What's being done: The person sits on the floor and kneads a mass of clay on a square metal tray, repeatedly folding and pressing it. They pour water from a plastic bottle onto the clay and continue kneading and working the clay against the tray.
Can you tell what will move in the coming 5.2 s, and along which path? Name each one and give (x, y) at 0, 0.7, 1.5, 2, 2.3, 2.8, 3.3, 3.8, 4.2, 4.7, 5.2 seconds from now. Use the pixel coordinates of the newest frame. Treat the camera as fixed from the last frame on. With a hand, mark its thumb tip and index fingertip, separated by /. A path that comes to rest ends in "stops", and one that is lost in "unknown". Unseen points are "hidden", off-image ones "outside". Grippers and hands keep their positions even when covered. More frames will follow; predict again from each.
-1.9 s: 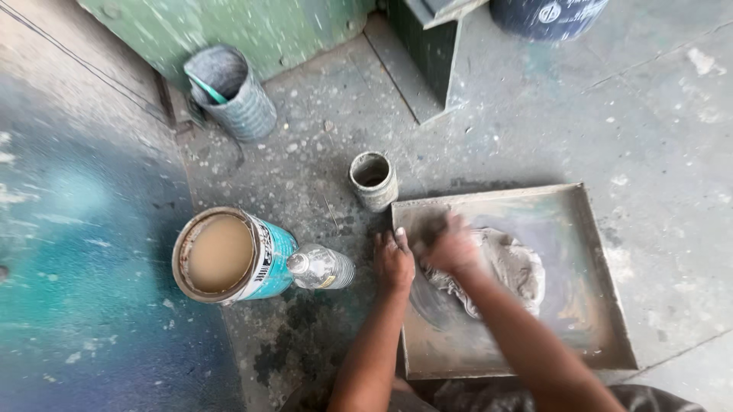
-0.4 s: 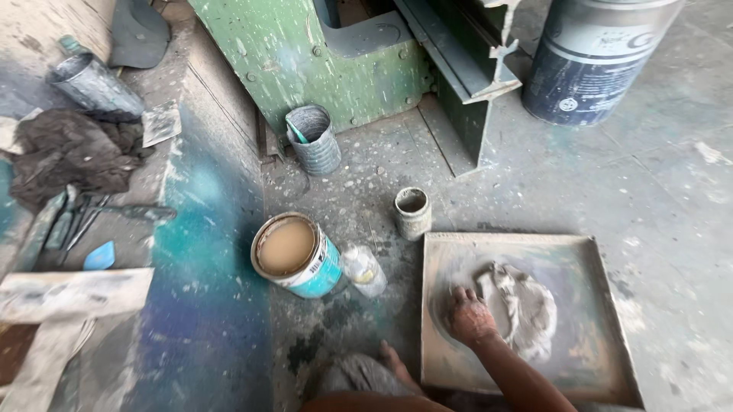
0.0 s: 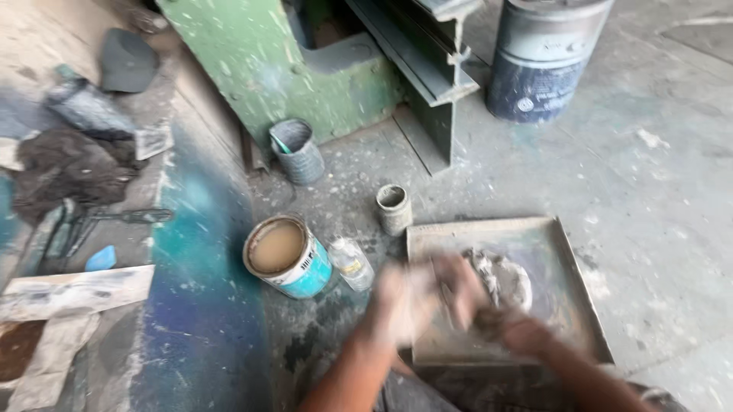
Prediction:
lump of wet grey clay: (499, 284) (487, 229) (449, 207) (459, 226) (462, 247) (467, 258) (474, 258) (472, 227) (484, 274) (433, 209) (470, 255)
left hand: (407, 293)/(466, 300) (412, 256)/(407, 261) (409, 263)/(403, 262) (409, 259)/(406, 260) (411, 250)/(407, 246) (412, 253)/(408, 251) (408, 259)/(405, 256) (407, 262)/(403, 260) (411, 254)/(407, 251) (410, 265)/(406, 264) (407, 255)/(403, 254)
right hand: (480, 331)/(473, 312) (427, 276)/(426, 259) (452, 322)/(451, 308) (436, 315)/(444, 302) (472, 340)/(460, 323) (542, 351)/(505, 335) (478, 383)/(452, 380) (439, 275)/(434, 258) (515, 304)/(517, 288) (448, 300)/(449, 286) (452, 357)/(446, 334)

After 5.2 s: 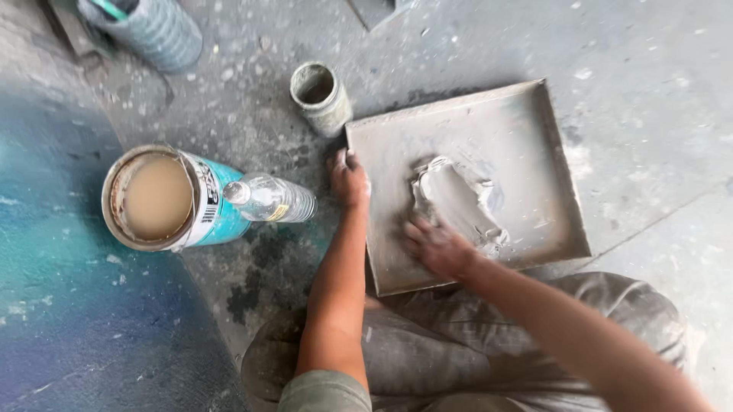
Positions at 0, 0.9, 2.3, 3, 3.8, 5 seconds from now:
lump of wet grey clay: (456, 208) (459, 201) (460, 194) (435, 184) (440, 180) (450, 190)
right hand: (415, 258)/(407, 234) (386, 216)/(381, 191) (482, 247)/(506, 198) (392, 190)/(385, 155) (402, 190)/(411, 160) (374, 189)/(375, 170)

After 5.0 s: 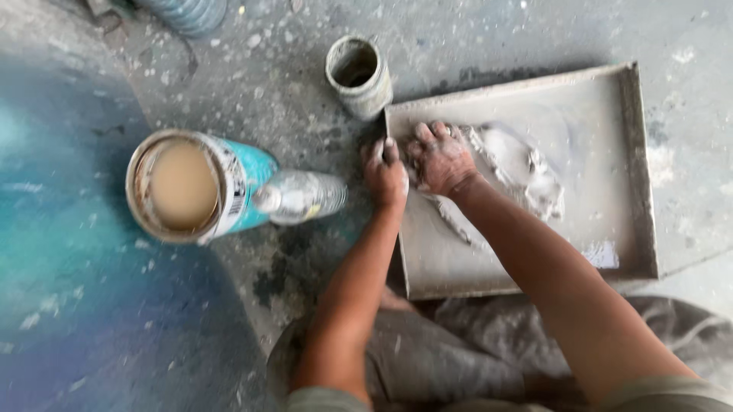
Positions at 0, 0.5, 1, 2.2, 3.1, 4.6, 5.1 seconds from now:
lump of wet grey clay: (495, 181) (505, 174) (499, 182) (507, 167) (501, 178) (485, 195) (500, 197)
left hand: (390, 139)/(386, 136) (391, 124)/(386, 118) (384, 137)/(378, 130) (391, 130)/(387, 124) (382, 139)/(380, 134) (391, 132)/(386, 127) (392, 129)/(389, 125)
right hand: (410, 174)/(412, 152) (544, 219)/(527, 191) (532, 145)/(526, 127) (562, 235)/(562, 238) (419, 240)/(401, 221) (443, 234)/(422, 207) (529, 210)/(498, 185)

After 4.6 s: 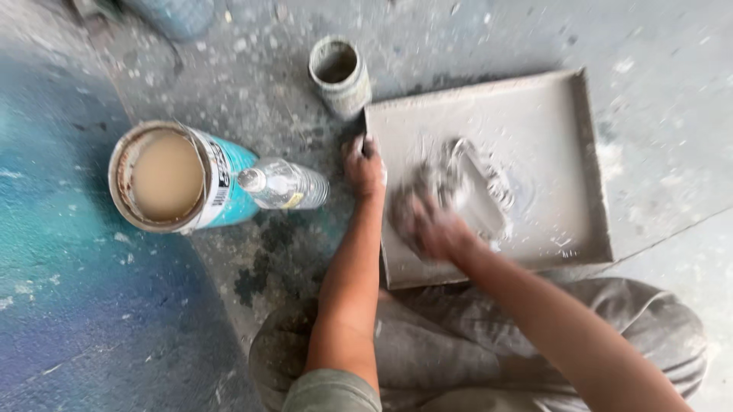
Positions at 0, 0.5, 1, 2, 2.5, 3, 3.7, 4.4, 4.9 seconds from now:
lump of wet grey clay: (458, 195) (471, 194) (467, 192) (471, 193) (463, 180) (477, 191) (476, 191) (480, 189) (476, 181)
right hand: (420, 232)/(399, 206) (498, 205)/(468, 183) (467, 279)/(438, 273) (458, 231)/(452, 210) (397, 207)/(395, 185) (465, 227)/(472, 194) (444, 226)/(430, 216) (539, 250)/(508, 253) (427, 208)/(415, 186)

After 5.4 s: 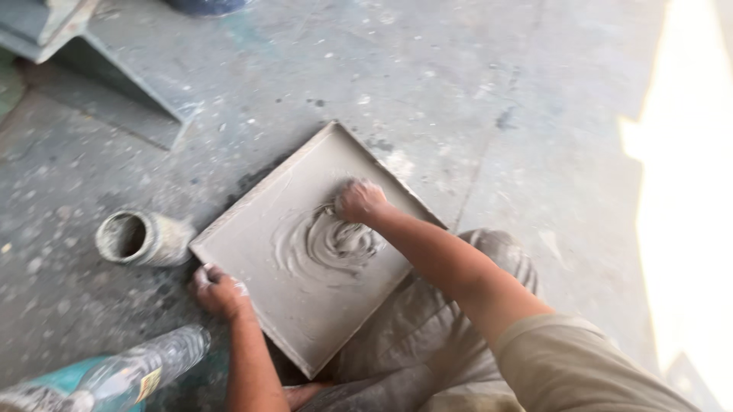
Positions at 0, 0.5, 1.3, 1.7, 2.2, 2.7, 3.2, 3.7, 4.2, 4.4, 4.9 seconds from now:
lump of wet grey clay: (341, 235) (333, 239) (322, 234) (322, 228) (342, 239) (307, 249) (312, 236) (303, 244) (279, 246) (282, 244) (321, 239)
left hand: (209, 266)/(207, 264) (219, 261)/(214, 262) (214, 254)/(211, 251) (217, 255)/(215, 253) (220, 251)/(217, 249) (215, 249)/(215, 247) (219, 258)/(216, 256) (219, 248)/(219, 246) (222, 250)/(219, 250) (217, 252)/(216, 252) (214, 249)/(212, 246)
right hand: (327, 203)/(339, 197) (320, 282)/(302, 269) (346, 266)/(318, 250) (283, 268)/(279, 263) (325, 202)/(322, 203) (306, 242)/(299, 237) (309, 200)/(309, 200) (337, 275)/(344, 254) (253, 248)/(247, 233) (280, 291)/(258, 256) (359, 231)/(325, 235)

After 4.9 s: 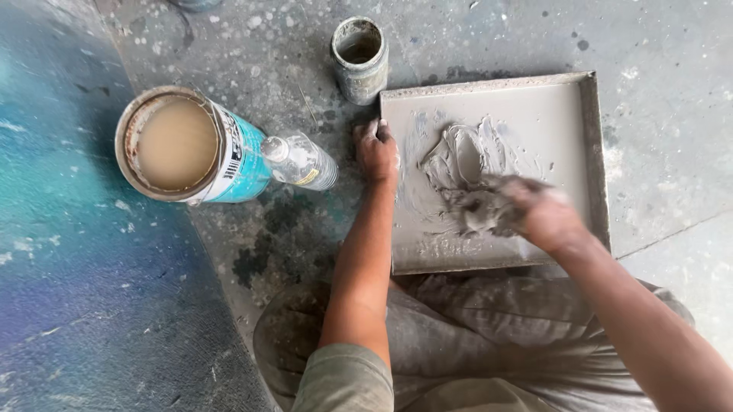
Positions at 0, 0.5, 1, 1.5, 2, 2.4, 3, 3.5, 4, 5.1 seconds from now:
lump of wet grey clay: (474, 181) (481, 174) (488, 171) (484, 173) (483, 177) (497, 169) (482, 186) (479, 180) (505, 192) (496, 178)
left hand: (382, 119)/(379, 116) (385, 123)/(380, 118) (372, 121)/(380, 119) (366, 116)/(378, 114) (369, 117)/(377, 116) (373, 122)/(373, 122) (380, 130)/(375, 125) (384, 122)/(380, 117) (393, 128)/(386, 113) (382, 147)/(378, 136)
right hand: (514, 201)/(482, 180) (521, 119)/(532, 100) (392, 121)/(396, 112) (402, 199)/(394, 177) (451, 243)/(430, 238) (442, 148)/(449, 135) (446, 195)/(440, 172) (422, 201)/(419, 172) (537, 202)/(529, 174) (496, 136)/(504, 121)

